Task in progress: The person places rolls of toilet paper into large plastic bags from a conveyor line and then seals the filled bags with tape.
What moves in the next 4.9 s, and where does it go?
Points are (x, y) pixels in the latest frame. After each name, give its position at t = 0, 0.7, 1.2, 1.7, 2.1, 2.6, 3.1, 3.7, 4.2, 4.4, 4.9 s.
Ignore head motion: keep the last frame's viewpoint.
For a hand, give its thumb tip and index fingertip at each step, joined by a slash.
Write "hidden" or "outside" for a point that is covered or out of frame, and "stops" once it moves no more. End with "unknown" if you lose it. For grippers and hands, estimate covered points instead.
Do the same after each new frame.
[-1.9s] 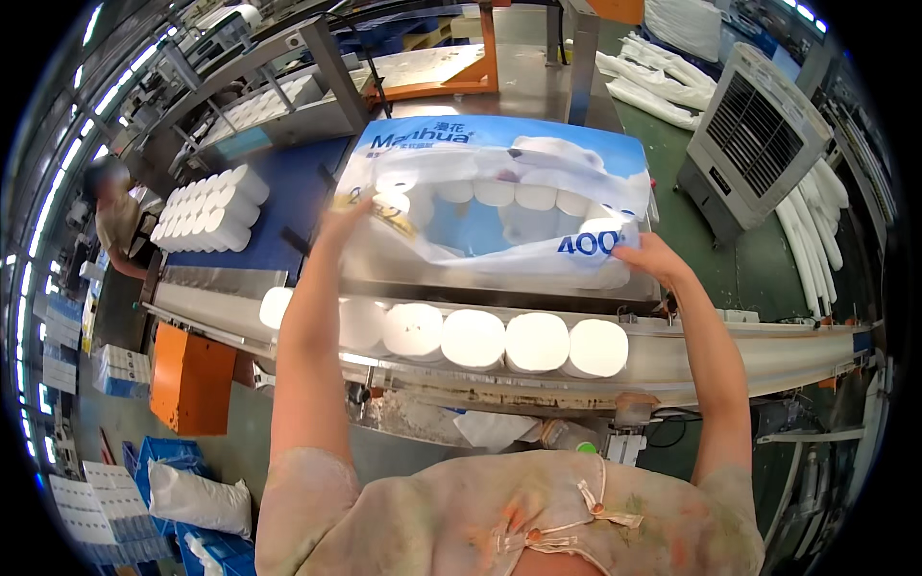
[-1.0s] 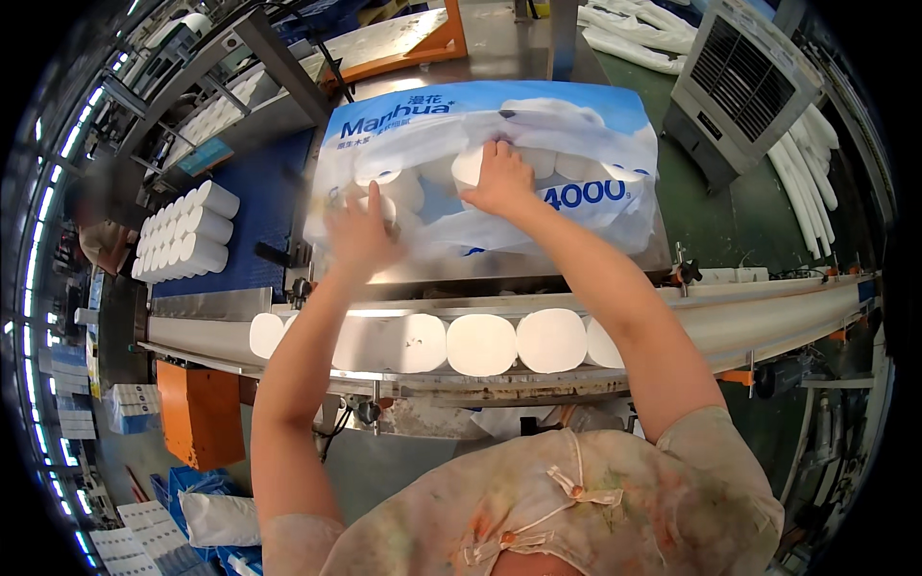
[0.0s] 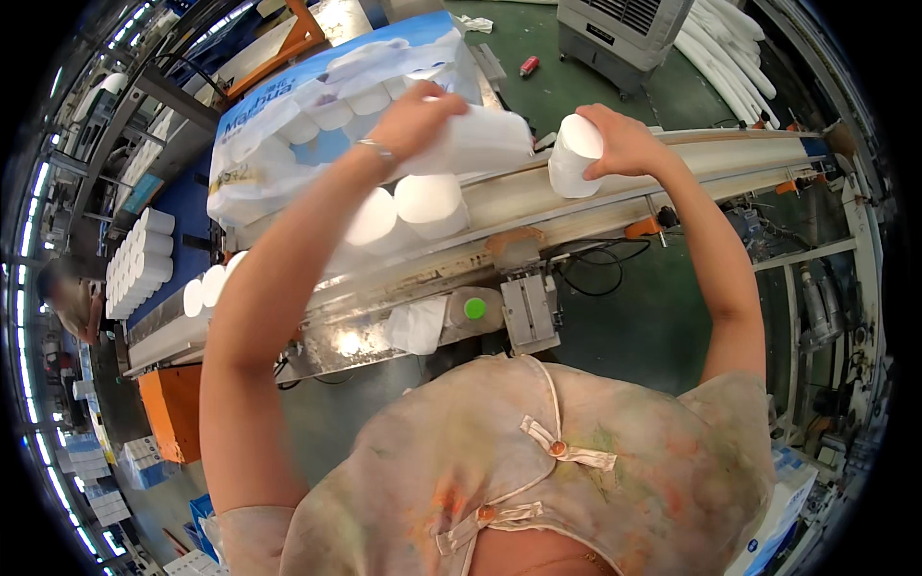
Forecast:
blue and white Manhua plastic bag: (339, 122) (339, 122) (336, 122) (338, 129) (313, 137) (321, 126) (343, 124) stops
white toilet paper roll: (576, 154) (543, 172) (213, 289) stops
white toilet paper roll: (475, 140) (193, 299) stops
white toilet paper roll: hidden hidden (251, 156) (251, 156) (251, 156) (278, 145) (426, 47) (389, 214) (261, 255) stops
white toilet paper roll: hidden hidden hidden (281, 197) (281, 197) (257, 180) (228, 167) (337, 248) (241, 280) stops
white toilet paper roll: hidden hidden hidden hidden (332, 129) (332, 129) (332, 129) (332, 129) (335, 127) (330, 132) (360, 237)
white toilet paper roll: hidden hidden hidden hidden hidden (361, 107) (361, 107) (361, 107) (364, 109) (374, 107) (454, 201)
left hand: (460, 108)/(447, 100) (469, 128)/(427, 120) (274, 200)/(262, 168) (273, 234)/(267, 227) (234, 196)/(209, 197) (243, 185)/(210, 156) (240, 181)/(200, 158) (325, 277)/(326, 223) (364, 136)/(334, 104) (358, 142)/(333, 113) (362, 263)/(366, 198)
right hand: (594, 174)/(583, 114) (556, 203)/(535, 131) (288, 133)/(266, 118) (274, 70)/(280, 71) (248, 108)/(229, 96) (303, 158)/(288, 123) (486, 64)/(509, 15) (424, 240)/(392, 188) (368, 130)/(372, 78) (383, 126)/(389, 74) (508, 203)/(450, 170)

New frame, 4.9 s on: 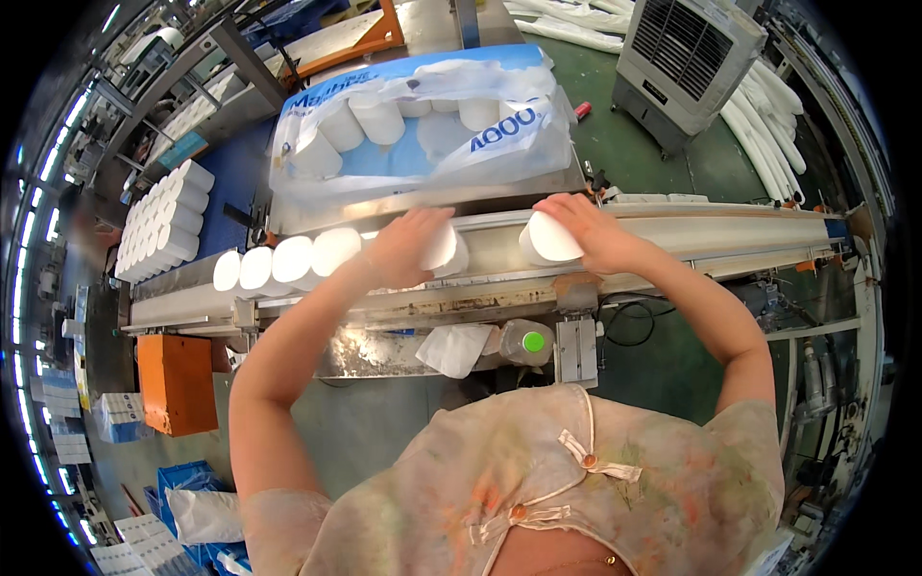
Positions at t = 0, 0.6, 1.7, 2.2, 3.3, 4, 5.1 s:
white toilet paper roll: (444, 249) (382, 235) (382, 235) (382, 235) hidden hidden hidden
white toilet paper roll: (550, 238) (437, 223) (437, 223) (437, 223) hidden hidden hidden
white toilet paper roll: (377, 118) (381, 123) (513, 235) (168, 295) stops
white toilet paper roll: (480, 112) (472, 105) (557, 230) (260, 261) stops
white toilet paper roll: hidden hidden (338, 130) (349, 132) (502, 233) (228, 272) (228, 272)
white toilet paper roll: hidden hidden (474, 117) (488, 105) (612, 226) (298, 259) (298, 259)
white toilet paper roll: hidden hidden hidden hidden hidden (513, 100) (553, 147)
white toilet paper roll: hidden hidden hidden hidden (312, 146) (320, 163) (371, 148)
left hand: (430, 274)/(450, 212) (374, 124)/(355, 105) (502, 265)/(511, 202) (334, 125)/(328, 99) (494, 268)/(486, 203) (333, 158)/(325, 134) (367, 129)/(393, 114)
right hand: (583, 247)/(541, 206) (492, 116)/(493, 99) (572, 254)/(548, 205) (511, 113)/(507, 97) (634, 248)/(615, 201) (522, 108)/(528, 87) (578, 166)/(596, 112)

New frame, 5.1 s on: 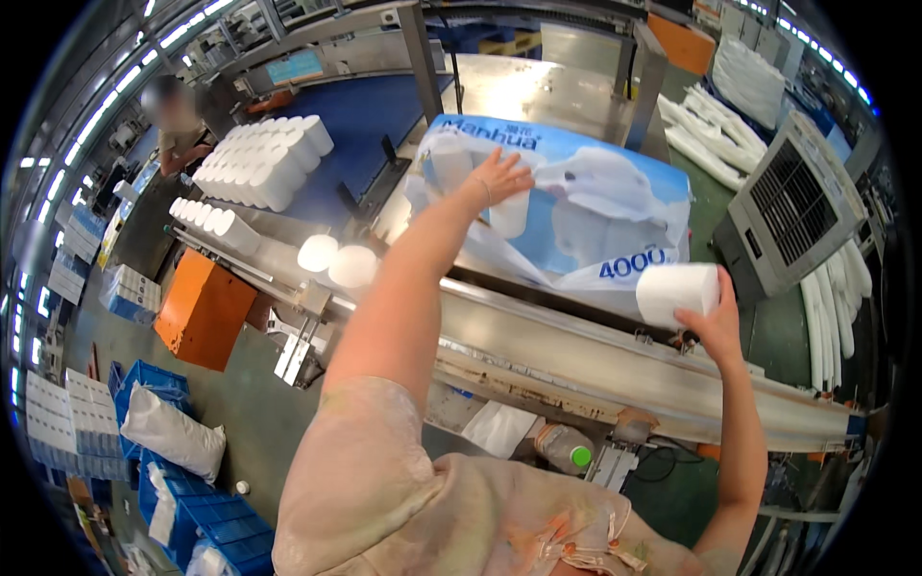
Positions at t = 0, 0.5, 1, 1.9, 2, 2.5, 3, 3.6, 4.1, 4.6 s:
blue and white Manhua plastic bag: (555, 209) (555, 209) (555, 209) (541, 188) (539, 206) (539, 206) (555, 200) (534, 206) (562, 217) (562, 217)
white toilet paper roll: (677, 295) (704, 355) (573, 346) (498, 318) stops
white toilet paper roll: (507, 209) (532, 215) (488, 326) (442, 298) stops
white toilet paper roll: hidden hidden (456, 177) (464, 163) (466, 173) (578, 313) (554, 336) stops
white toilet paper roll: hidden hidden hidden (548, 167) (551, 180) (647, 331) (610, 350) stops
white toilet paper roll: hidden hidden hidden hidden hidden hidden hidden (518, 164) (543, 207) (660, 373)
white toilet paper roll: hidden hidden hidden hidden hidden hidden hidden (586, 196) (714, 305) (688, 380)
left hand: (505, 184)/(535, 181) (492, 213)/(507, 175) (453, 335)/(486, 289) (466, 178)/(462, 134) (466, 191)/(465, 143) (558, 340)/(582, 274) (504, 204)/(503, 197) (514, 181)/(525, 140) (511, 208)/(515, 168) (637, 383)/(646, 336)
right hand: (683, 314)/(716, 268) (700, 372)/(731, 320) (571, 377)/(570, 315) (528, 168)/(542, 135) (549, 189)/(555, 149) (655, 368)/(675, 289) (597, 260)/(598, 254) (600, 203)/(592, 172) (715, 325)/(747, 281) (687, 408)/(700, 356)

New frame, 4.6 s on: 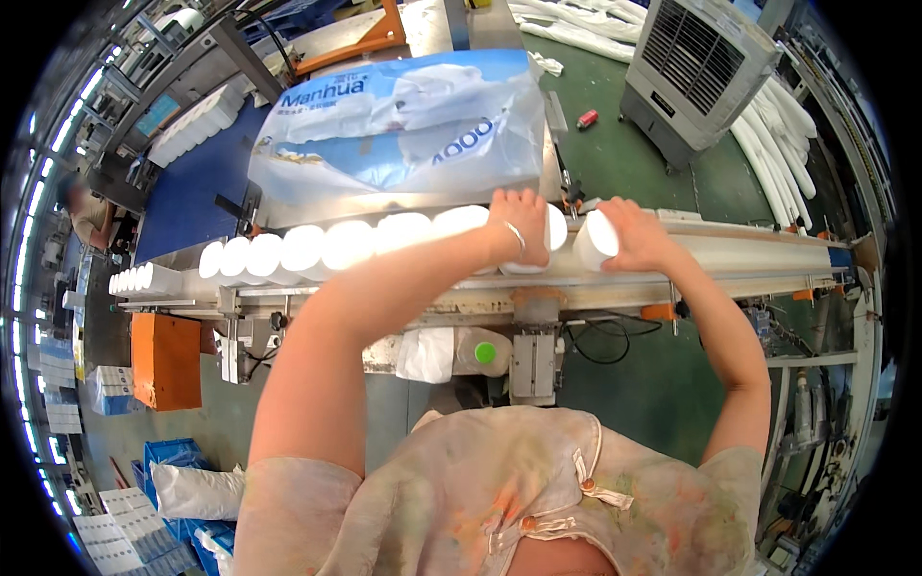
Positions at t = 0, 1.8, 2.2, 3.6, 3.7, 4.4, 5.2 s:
blue and white Manhua plastic bag: (401, 130) (401, 130) (401, 130) (401, 130) (401, 130) (401, 130) (406, 106)
white toilet paper roll: (542, 233) (528, 219) stops
white toilet paper roll: (596, 238) (591, 219) stops
white toilet paper roll: hidden (687, 207) (661, 242) (289, 233) stops
white toilet paper roll: hidden (707, 221) (676, 230) (649, 184) stops
white toilet paper roll: hidden hidden hidden (386, 133) (419, 123) (659, 222) (432, 227)
white toilet paper roll: hidden hidden hidden (317, 137) (336, 130) (607, 183) (380, 214)
left hand: (537, 256)/(530, 207) (677, 245)/(676, 179) (651, 273)/(661, 219) (315, 135)/(315, 111) (327, 133)/(326, 106) (579, 216)/(573, 135) (327, 484)/(326, 399)
right hand: (609, 267)/(602, 209) (716, 250)/(714, 195) (693, 266)/(677, 213) (400, 149)/(390, 103) (427, 144)/(422, 91) (667, 245)/(660, 189) (493, 103)/(492, 96)

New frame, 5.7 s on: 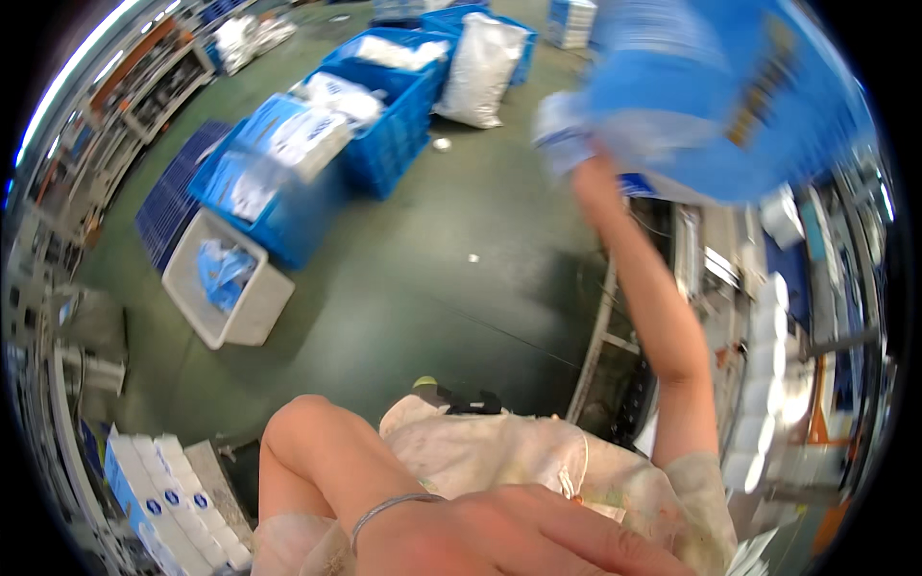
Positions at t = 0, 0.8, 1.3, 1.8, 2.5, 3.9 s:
blue and white Manhua plastic bag: (706, 101) (219, 241) (212, 192) (216, 193) hidden hidden
Manhua 26+2 toilet paper pack: (295, 134) (295, 134) (295, 134) (295, 140) (454, 157) (784, 445)
left hand: outside (190, 250)/(185, 246) (233, 146)/(227, 154) (259, 131)/(260, 146) (407, 85)/(416, 105) (798, 348)/(801, 324)
right hand: (569, 172)/(560, 168) (335, 181)/(335, 182) (368, 166)/(368, 177) (354, 153)/(345, 157) (509, 206)/(509, 215) (754, 537)/(742, 538)

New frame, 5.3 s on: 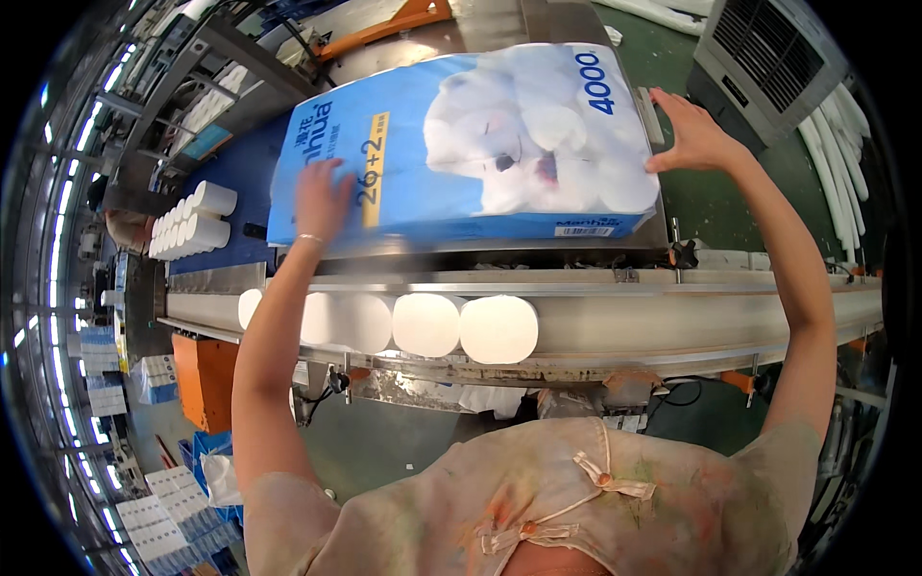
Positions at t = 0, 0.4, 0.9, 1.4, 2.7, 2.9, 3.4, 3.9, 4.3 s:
Manhua 26+2 toilet paper pack: (468, 151) (439, 143) (436, 155) (443, 161) (453, 132) stops
white toilet paper roll: hidden hidden hidden (420, 182) (402, 170) (407, 155) (598, 300) (576, 307) (429, 316)
white toilet paper roll: hidden hidden hidden (472, 178) (433, 140) (472, 106) (679, 307) (632, 315) (626, 315)
left hand: (342, 184)/(331, 171) (422, 183)/(410, 176) (451, 203)/(434, 210) (436, 264)/(421, 260) (420, 199)/(398, 155) (420, 173)/(379, 142) (585, 322)/(608, 264) (563, 326)/(593, 263) (429, 301)/(414, 230)
right hand: (640, 157)/(637, 85) (429, 160)/(411, 115) (445, 82)/(434, 77) (456, 58)/(454, 52) (453, 149)/(472, 114) (518, 92)/(519, 80) (694, 327)/(701, 256) (649, 334)/(642, 259) (629, 330)/(620, 251)

